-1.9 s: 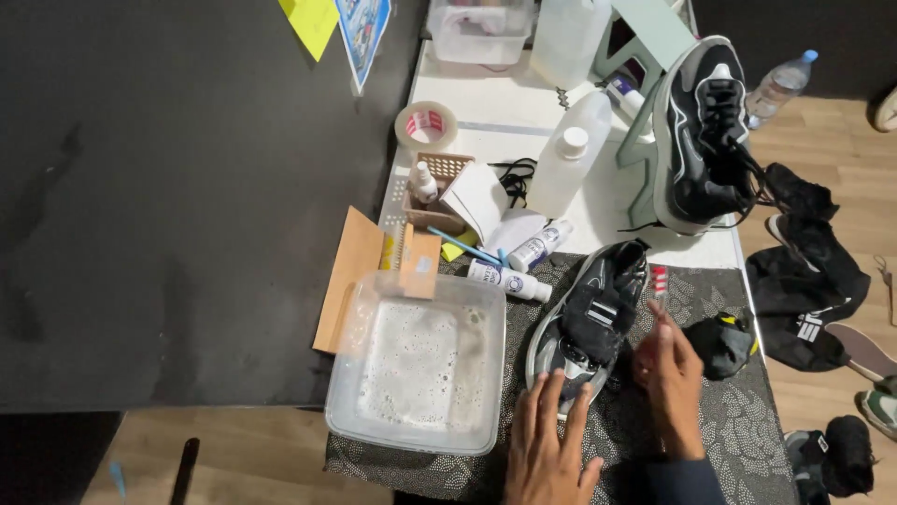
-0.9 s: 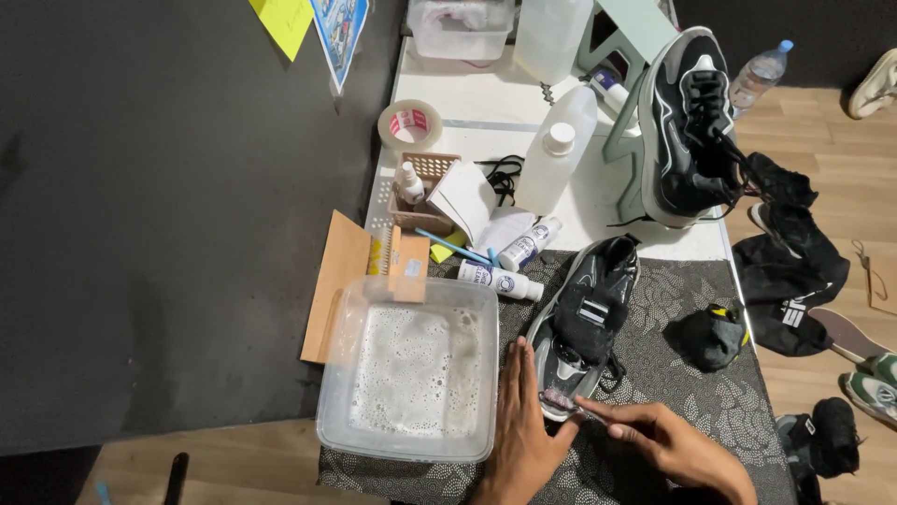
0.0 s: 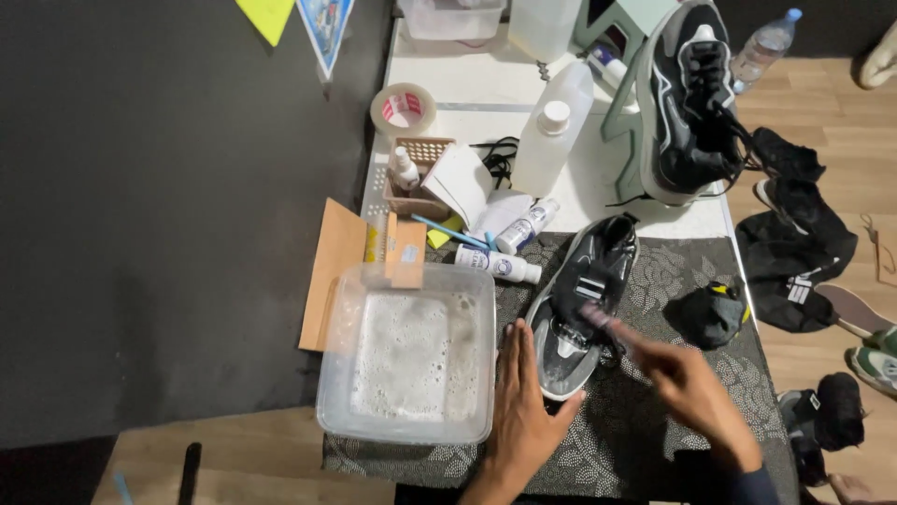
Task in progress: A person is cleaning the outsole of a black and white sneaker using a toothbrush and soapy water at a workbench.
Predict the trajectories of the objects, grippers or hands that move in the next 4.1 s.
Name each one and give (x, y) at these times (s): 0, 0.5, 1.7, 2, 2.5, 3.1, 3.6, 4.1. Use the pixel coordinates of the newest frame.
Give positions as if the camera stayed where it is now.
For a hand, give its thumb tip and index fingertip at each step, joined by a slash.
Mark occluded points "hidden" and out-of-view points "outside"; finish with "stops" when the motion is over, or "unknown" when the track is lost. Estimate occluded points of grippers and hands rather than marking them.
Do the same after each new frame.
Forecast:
clear toothbrush with red and white bristles: (621, 334) (625, 303) (618, 347) (657, 280) (626, 303) (655, 307) (648, 303) (627, 324)
right hand: (645, 372)/(614, 324) (649, 343)/(614, 296) (631, 369)/(606, 344) (664, 303)/(649, 274) (632, 327)/(619, 291) (643, 310)/(658, 276) (639, 309)/(642, 281) (630, 333)/(612, 341)

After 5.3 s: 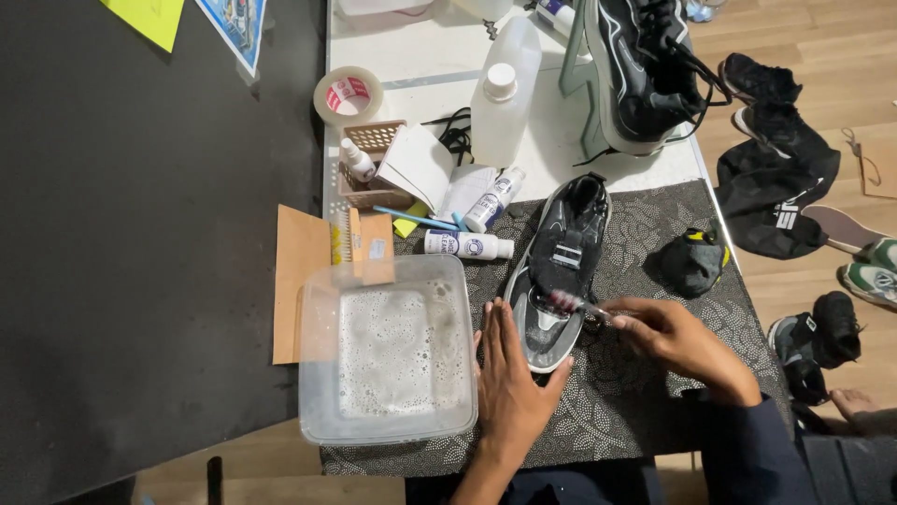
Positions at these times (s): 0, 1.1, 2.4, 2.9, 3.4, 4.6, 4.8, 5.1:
clear toothbrush with red and white bristles: (601, 313) (584, 356) (596, 214) (647, 187) (740, 145) (698, 190) (667, 215) (584, 320)
left hand: (573, 362)/(499, 304) (568, 365)/(499, 304) (570, 362)/(536, 306) (570, 365)/(533, 306) stops
right hand: (612, 323)/(594, 318) (591, 368)/(560, 350) (624, 260)/(586, 207) (647, 228)/(636, 181) (725, 198)/(753, 120) (703, 218)/(691, 191) (683, 244)/(663, 230) (608, 336)/(584, 325)

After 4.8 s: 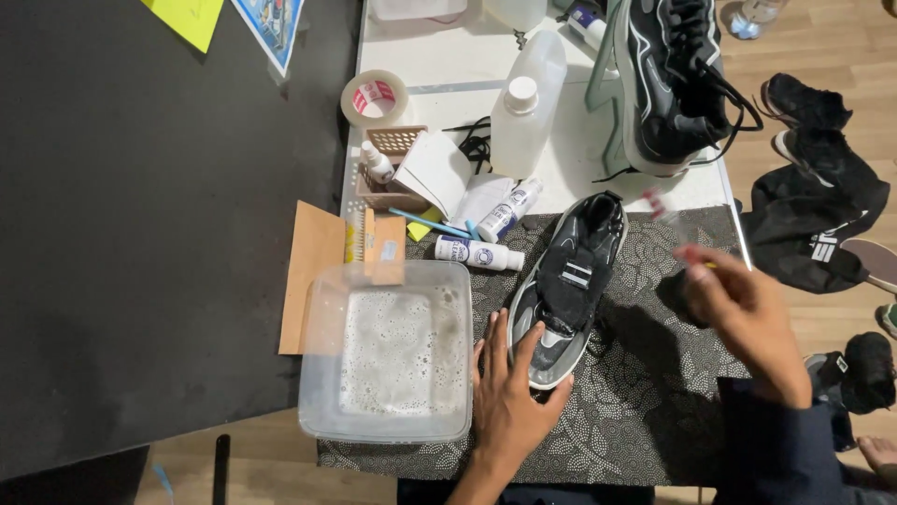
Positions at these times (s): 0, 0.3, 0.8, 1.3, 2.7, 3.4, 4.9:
black and grey sneaker with white sole and striped tongue: (569, 289) (568, 289) (568, 289) (568, 290) (568, 291) (568, 290) (583, 329)
clear toothbrush with red and white bristles: (680, 240) (587, 338) (614, 301) (588, 368) (629, 260) (638, 258) (655, 307)
left hand: (570, 381)/(539, 323) (570, 381)/(535, 328) (571, 381)/(536, 323) (567, 381)/(503, 316) (571, 382)/(505, 316) (570, 381)/(505, 315) (582, 422)/(535, 361)
right hand: (694, 271)/(675, 255) (611, 357)/(588, 344) (630, 317)/(617, 297) (604, 381)/(579, 367) (632, 283)/(628, 247) (641, 283)/(643, 242) (662, 333)/(648, 296)

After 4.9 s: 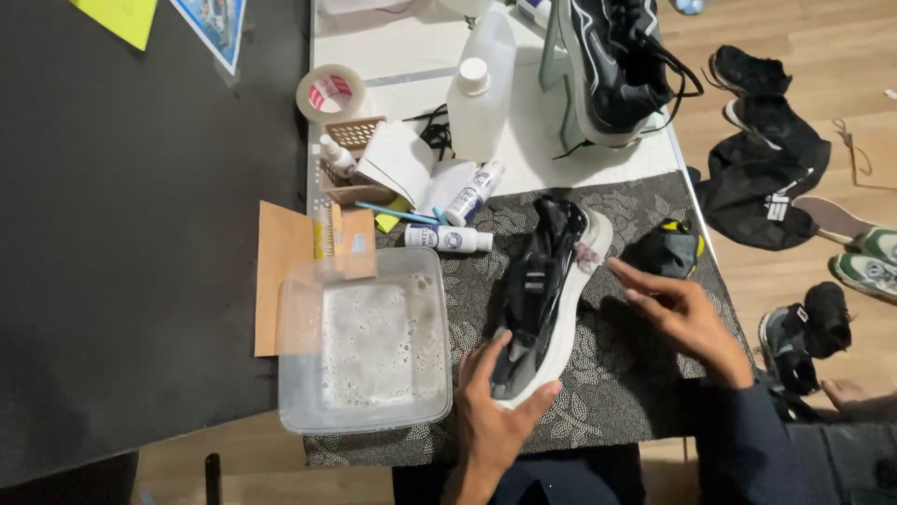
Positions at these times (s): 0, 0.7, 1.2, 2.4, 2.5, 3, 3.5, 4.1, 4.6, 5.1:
black and grey sneaker with white sole and striped tongue: (549, 299) (532, 287) (535, 285) stops
clear toothbrush with red and white bristles: (617, 272) (581, 275) (567, 333) (568, 330) (568, 330) (578, 309) (625, 225) (593, 281) (564, 359) (607, 273)
left hand: (555, 387)/(508, 335) (515, 361)/(500, 325) (507, 365)/(505, 336) (506, 361)/(509, 335) (506, 362)/(509, 335) (508, 363)/(511, 335) (509, 363)/(512, 336) (501, 354)/(500, 329) stops
right hand: (625, 295)/(610, 262) (594, 299)/(577, 264) (584, 350)/(559, 328) (584, 350)/(558, 326) (584, 350)/(557, 327) (594, 330)/(571, 303) (634, 257)/(621, 216) (607, 307)/(589, 275) (578, 369)/(551, 356) (613, 292)/(602, 262)

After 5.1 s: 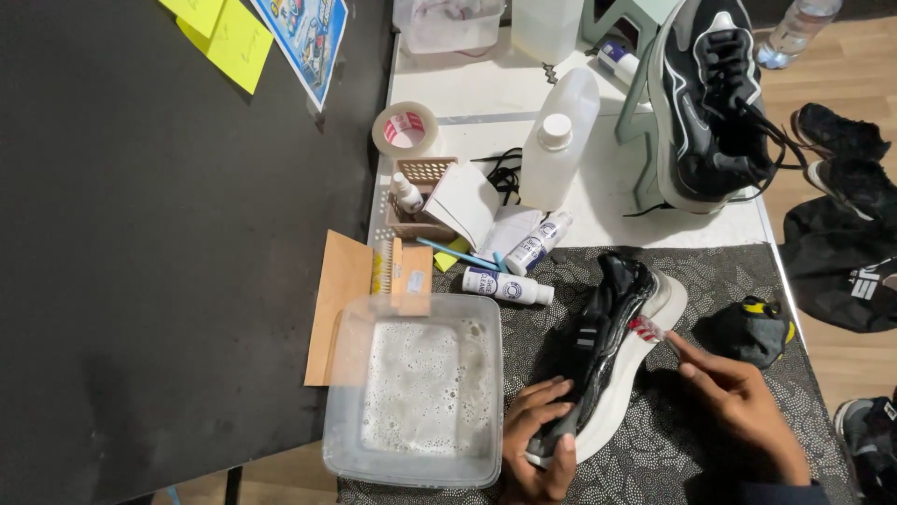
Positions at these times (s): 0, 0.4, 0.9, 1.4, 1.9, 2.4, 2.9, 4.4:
clear toothbrush with red and white bristles: (676, 348) (689, 326) (694, 323) (700, 323) (642, 393) (622, 425) (687, 348) (693, 324)
left hand: (568, 436)/(568, 406) (567, 437)/(569, 409) (567, 437)/(570, 408) (569, 436)/(571, 411) (558, 432)/(561, 406) (558, 433)/(563, 407) (555, 434)/(562, 409) (550, 433)/(553, 406)
right hand: (681, 370)/(670, 335) (692, 350)/(692, 317) (694, 346)/(696, 313) (704, 349)/(701, 317) (656, 420)/(632, 387) (637, 443)/(609, 418) (695, 373)/(683, 337) (698, 350)/(690, 314)

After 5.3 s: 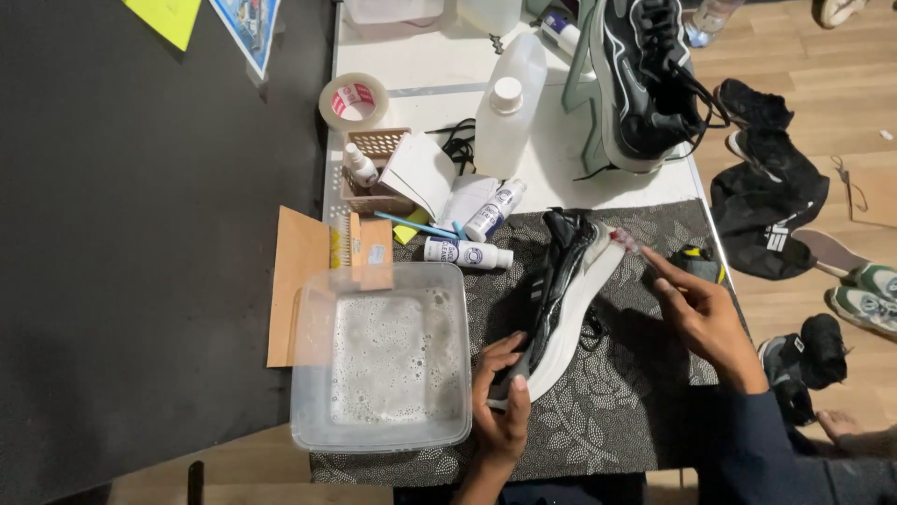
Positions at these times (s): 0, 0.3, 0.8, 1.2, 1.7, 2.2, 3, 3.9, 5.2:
clear toothbrush with red and white bristles: (649, 258) (582, 344) (619, 260) (630, 236) (606, 289) (580, 360) (618, 295) (629, 256) (628, 252)
right hand: (658, 284)/(644, 252) (598, 365)/(569, 338) (630, 282)/(612, 248) (641, 257)/(628, 225) (619, 317)/(601, 281) (598, 376)/(571, 353) (629, 320)/(613, 287) (656, 297)/(625, 240) (630, 267)/(612, 224)

